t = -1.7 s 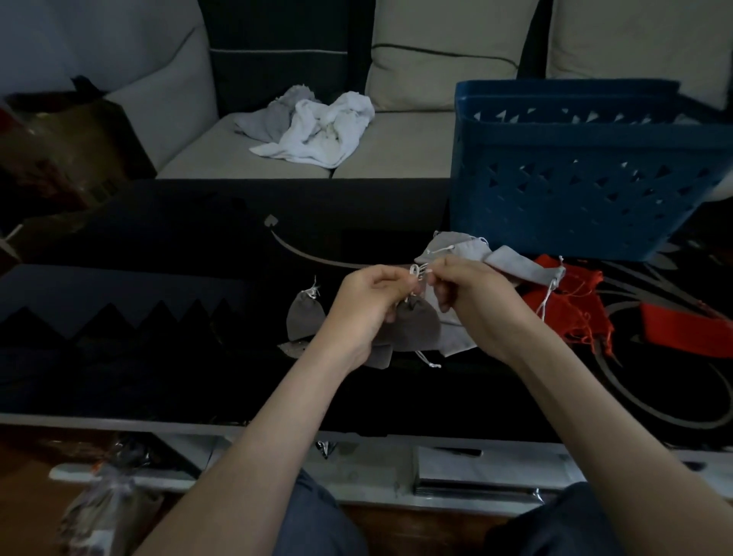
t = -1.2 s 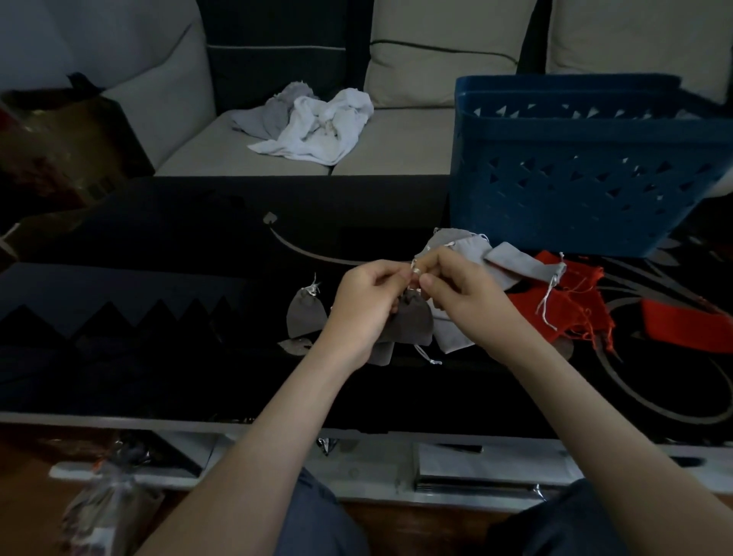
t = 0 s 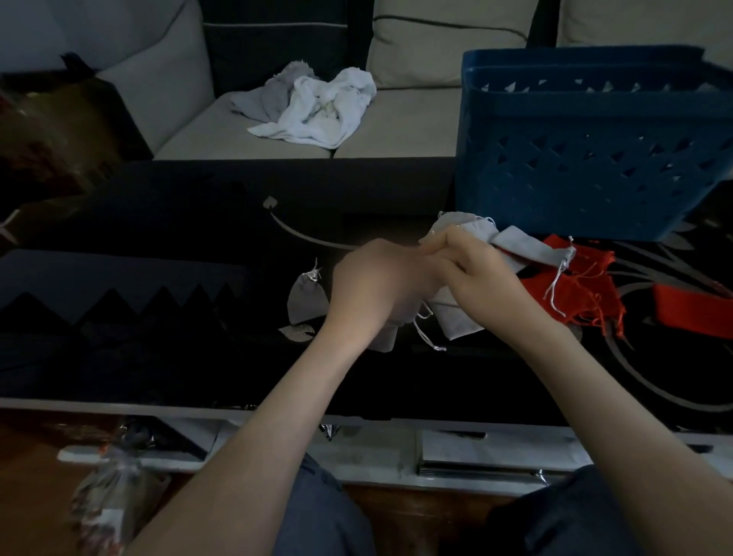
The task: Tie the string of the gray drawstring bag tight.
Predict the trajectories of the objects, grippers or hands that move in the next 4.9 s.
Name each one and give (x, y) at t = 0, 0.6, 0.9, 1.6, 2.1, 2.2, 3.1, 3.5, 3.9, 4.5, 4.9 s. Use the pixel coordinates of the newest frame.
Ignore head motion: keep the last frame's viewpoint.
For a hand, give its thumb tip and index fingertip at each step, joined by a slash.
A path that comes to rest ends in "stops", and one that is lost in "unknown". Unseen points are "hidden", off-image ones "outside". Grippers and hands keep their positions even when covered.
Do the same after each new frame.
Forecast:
small gray drawstring bag: (407, 304) (418, 314) (414, 313) (412, 308) (421, 298) (425, 298) (429, 316) (435, 314) (432, 301) (438, 304) (446, 305)
left hand: (408, 247)/(416, 255) (419, 259)/(430, 264) (416, 256)/(428, 259) (418, 247)/(431, 255) (421, 247)/(435, 250) (424, 245)/(441, 249) (433, 254)/(432, 257) (432, 265)/(436, 267) (428, 273)/(430, 269) (424, 262)/(420, 263) (436, 261)/(432, 263)
right hand: (424, 258)/(417, 256) (440, 251)/(431, 258) (411, 254)/(422, 248) (424, 258)/(421, 266) (419, 253)/(411, 263) (421, 255)/(420, 265) (438, 273)/(428, 274) (435, 280)/(432, 278) (433, 274)/(431, 275) (441, 264)/(427, 265) (441, 265)/(423, 262)

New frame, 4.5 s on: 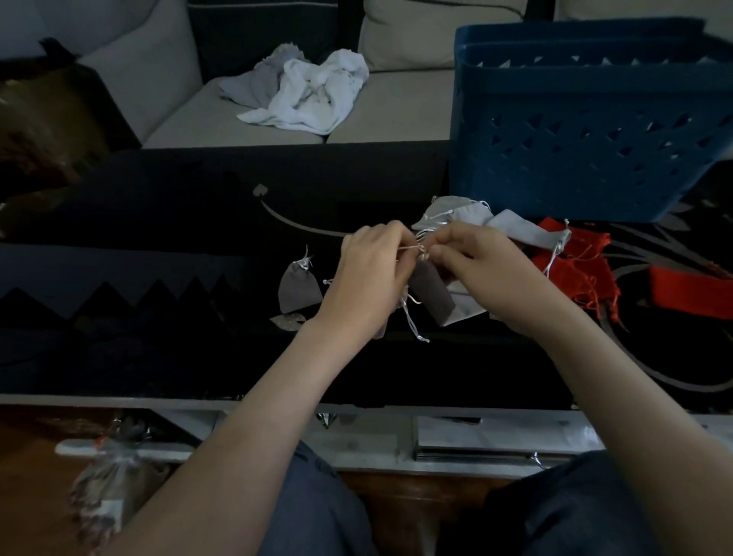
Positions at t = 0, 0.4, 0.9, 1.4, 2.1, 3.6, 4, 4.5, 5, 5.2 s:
small gray drawstring bag: (431, 290) (437, 291) (440, 282) (423, 279) (430, 279) (421, 269) (376, 280) (303, 297) (295, 291) (291, 289)
left hand: (415, 247)/(412, 248) (426, 246)/(423, 247) (420, 236)/(419, 238) (422, 229)/(399, 228) (415, 229)/(411, 234) (399, 237)/(404, 245) (381, 243)/(384, 261) (297, 286)/(284, 284) (321, 263)/(344, 216) (371, 246)/(377, 248)
right hand: (433, 249)/(419, 251) (432, 249)/(414, 247) (434, 236)/(420, 236) (431, 239)/(423, 241) (427, 239)/(416, 244) (426, 232)/(423, 234) (397, 233)/(392, 238) (369, 295)/(367, 258) (382, 272)/(376, 264) (387, 263)/(382, 251)

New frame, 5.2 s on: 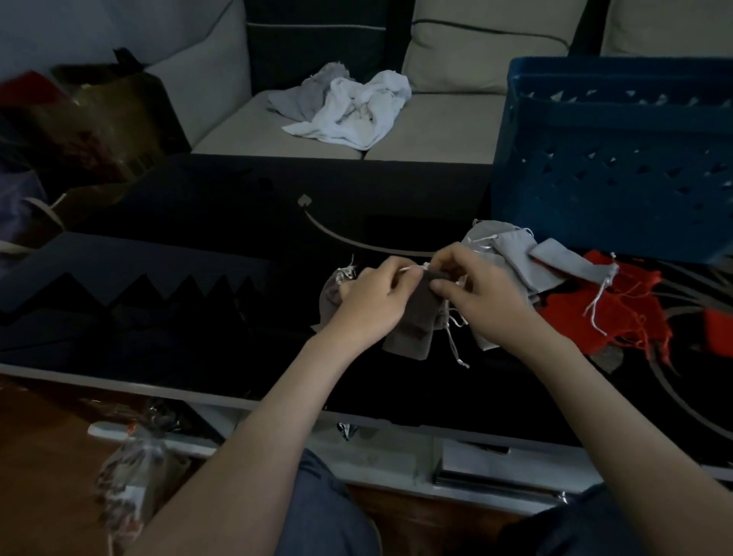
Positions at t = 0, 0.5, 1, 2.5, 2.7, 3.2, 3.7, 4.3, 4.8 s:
small gray drawstring bag: (421, 303) (448, 310) (434, 291) (452, 340) (459, 343) (478, 338) (464, 309) (463, 308) (442, 315)
left hand: (418, 265)/(421, 267) (416, 259)/(412, 295) (394, 247)/(391, 273) (435, 274)/(454, 288) (468, 293)/(477, 302) (474, 276)/(487, 314) (443, 261)/(467, 266) (445, 265)/(460, 274) (450, 254)/(458, 265)
right hand: (432, 283)/(428, 271) (475, 291)/(461, 283) (483, 264)/(476, 277) (497, 249)/(499, 251) (463, 270)/(466, 267) (468, 254)/(472, 255) (462, 263)/(461, 255) (468, 250)/(472, 247) (444, 274)/(445, 252)

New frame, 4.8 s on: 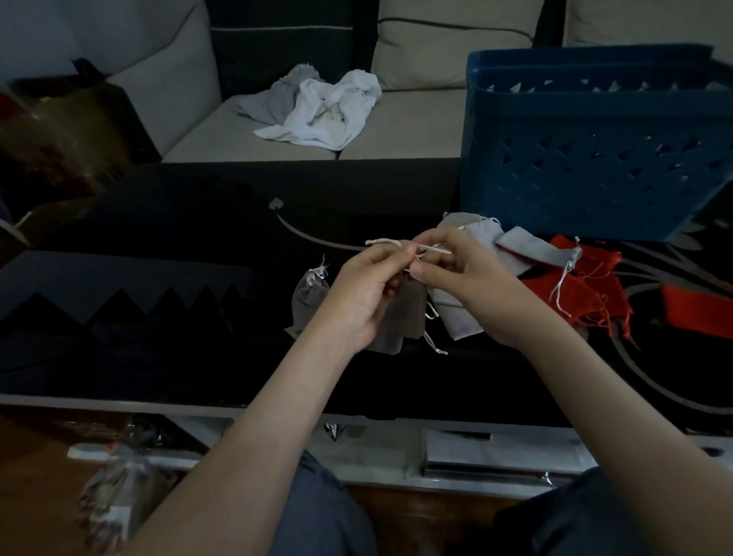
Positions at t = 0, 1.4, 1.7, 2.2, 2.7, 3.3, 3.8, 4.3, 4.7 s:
small gray drawstring bag: (409, 308) (448, 302) (455, 291) (471, 280) (420, 290) (430, 313) (452, 298) (429, 288) (409, 305)
left hand: (413, 247)/(420, 258) (433, 260)/(430, 262) (426, 256)/(419, 262) (410, 255)/(402, 284) (395, 240)/(404, 276) (416, 247)/(418, 264) (429, 253)/(445, 273) (422, 239)/(436, 245) (411, 247)/(431, 260)
right hand: (408, 268)/(408, 246) (437, 258)/(428, 264) (452, 242)/(442, 242) (501, 229)/(525, 218) (436, 252)/(428, 236) (421, 257)/(422, 266) (434, 246)/(427, 246) (424, 242)/(422, 225) (419, 278)/(419, 278)

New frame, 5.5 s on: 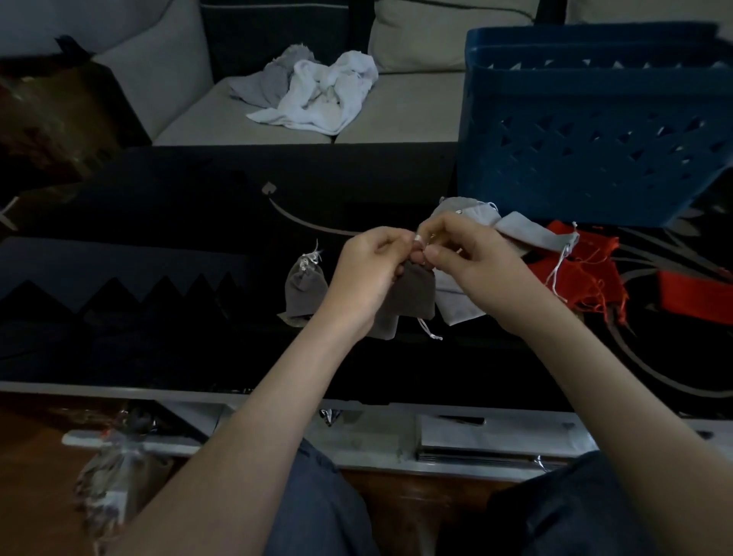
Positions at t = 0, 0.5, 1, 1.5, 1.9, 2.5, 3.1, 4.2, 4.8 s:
small gray drawstring bag: (412, 291) (409, 284) (409, 281) (420, 287) (417, 281) (413, 278) (434, 273) (437, 284) (435, 279)
left hand: (408, 237)/(426, 240) (423, 236)/(428, 244) (408, 229)/(420, 242) (418, 229)/(429, 248) (420, 220)/(434, 229) (426, 207)/(434, 221) (422, 235)/(431, 226) (422, 245)/(425, 244) (430, 230)/(430, 231)
right hand: (425, 250)/(412, 243) (425, 246)/(416, 235) (419, 238)/(416, 231) (435, 231)/(425, 234) (423, 243)/(407, 241) (420, 233)/(421, 243) (424, 239)/(419, 249) (432, 244)/(427, 247) (433, 234)/(413, 231)

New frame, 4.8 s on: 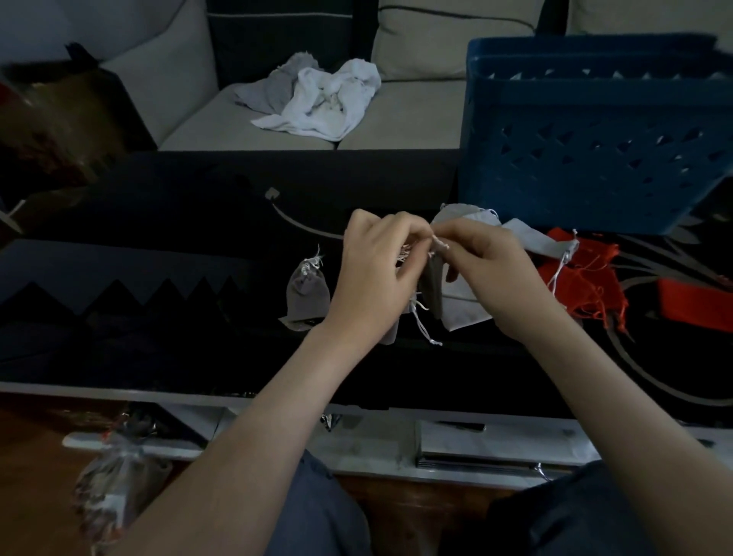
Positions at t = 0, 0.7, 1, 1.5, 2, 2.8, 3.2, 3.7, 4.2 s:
small gray drawstring bag: (434, 285) (442, 281) (445, 278) (423, 276) (419, 273) (326, 298) (312, 297) (297, 297) (297, 297)
small gray drawstring bag: (391, 332) (391, 332) (391, 332) (391, 332) (391, 332) (391, 332) (356, 320) (379, 304) (432, 302)
left hand: (429, 237)/(429, 238) (432, 235)/(427, 230) (428, 242)/(424, 244) (381, 246)/(400, 243) (404, 242)/(408, 256) (319, 279)/(311, 285) (296, 296)/(278, 288) (381, 273)/(392, 273) (388, 265)/(390, 292)
right hand: (432, 241)/(413, 238) (436, 235)/(426, 236) (434, 237)/(430, 243) (443, 237)/(441, 242) (431, 230)/(424, 239) (380, 285)/(374, 265) (374, 305)/(368, 288) (390, 285)/(384, 261) (439, 262)/(426, 264)

